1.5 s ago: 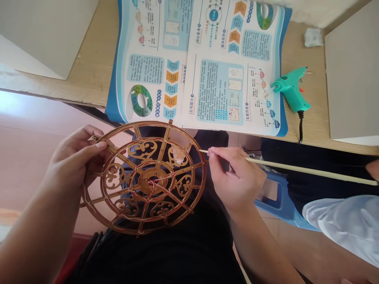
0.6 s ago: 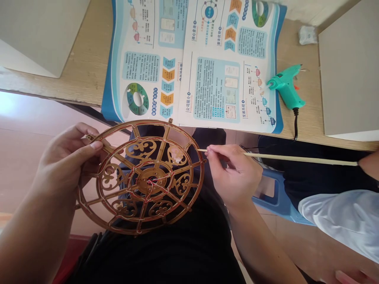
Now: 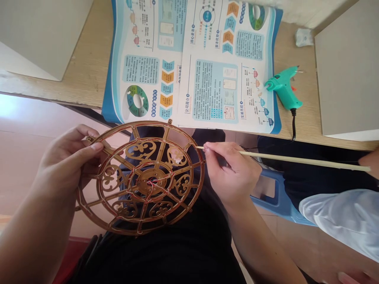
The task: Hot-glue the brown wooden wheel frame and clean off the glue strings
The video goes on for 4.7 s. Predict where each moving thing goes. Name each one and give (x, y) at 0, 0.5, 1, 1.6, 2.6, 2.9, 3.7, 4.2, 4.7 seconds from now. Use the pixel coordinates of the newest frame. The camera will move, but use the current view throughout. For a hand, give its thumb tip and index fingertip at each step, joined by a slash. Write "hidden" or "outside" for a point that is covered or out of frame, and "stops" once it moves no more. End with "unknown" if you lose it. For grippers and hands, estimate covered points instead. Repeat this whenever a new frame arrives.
brown wooden wheel frame: (147, 181) (149, 181) (150, 181) (150, 183) (151, 187) (153, 185) (155, 186) (147, 171) (180, 72)
long thin bamboo stick: (283, 159) (290, 171) (293, 175) (293, 166) (267, 145) (268, 151) (289, 171) (325, 155) hidden
left hand: (111, 146)/(107, 147) (112, 146)/(107, 147) (114, 145)/(108, 147) (114, 150)/(104, 148) (115, 157)/(101, 154) (118, 153)/(107, 150) (119, 153)/(102, 145) (112, 131)/(89, 122) outside
right hand: (211, 145)/(203, 148) (215, 145)/(207, 147) (214, 148)/(208, 150) (214, 146)/(206, 148) (214, 144)/(210, 143) (215, 145)/(215, 143) (222, 153)/(219, 153) (289, 138)/(301, 130) unknown

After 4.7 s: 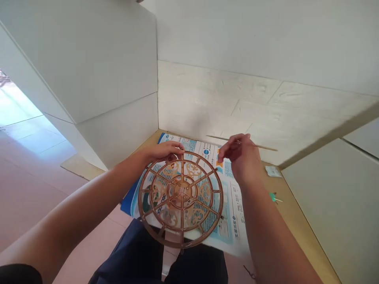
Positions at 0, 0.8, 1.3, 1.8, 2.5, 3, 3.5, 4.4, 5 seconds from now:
brown wooden wheel frame: (181, 193) (179, 181) (177, 182) (176, 183) (171, 186) stops
long thin bamboo stick: (243, 144) (204, 146) (203, 126) (203, 142) (205, 158) (273, 196) (298, 241) (290, 225) (308, 241)
teal hot glue gun: (273, 197) (273, 197) (273, 197) (273, 197) (273, 197) (273, 197) (284, 212) (271, 206) (300, 216)
left hand: (188, 156)/(182, 153) (177, 151)/(183, 155) (176, 152)/(182, 154) (175, 153)/(180, 155) (180, 150)/(184, 156) (179, 150)/(184, 155) (179, 151)/(184, 153) (181, 149)/(183, 153) (182, 149)/(184, 154)
right hand: (247, 132)/(229, 147) (212, 134)/(208, 147) (191, 126)/(193, 133) (194, 141)/(193, 142) (193, 152)/(199, 157) (254, 190)/(265, 197) (280, 223)/(288, 235) (279, 218)/(277, 220) (297, 226)/(301, 235)

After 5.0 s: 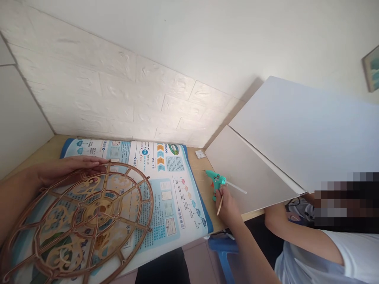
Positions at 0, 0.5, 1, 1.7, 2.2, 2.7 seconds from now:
brown wooden wheel frame: (92, 219) (94, 214) (94, 214) (97, 210) (96, 211) (95, 218)
long thin bamboo stick: (222, 199) (227, 202) (205, 198) (170, 191) stops
right hand: (216, 191)/(219, 196) (219, 194)/(222, 197) (191, 211)/(187, 208) (188, 174)/(191, 171) (195, 177)/(191, 181) (190, 173)/(191, 173)

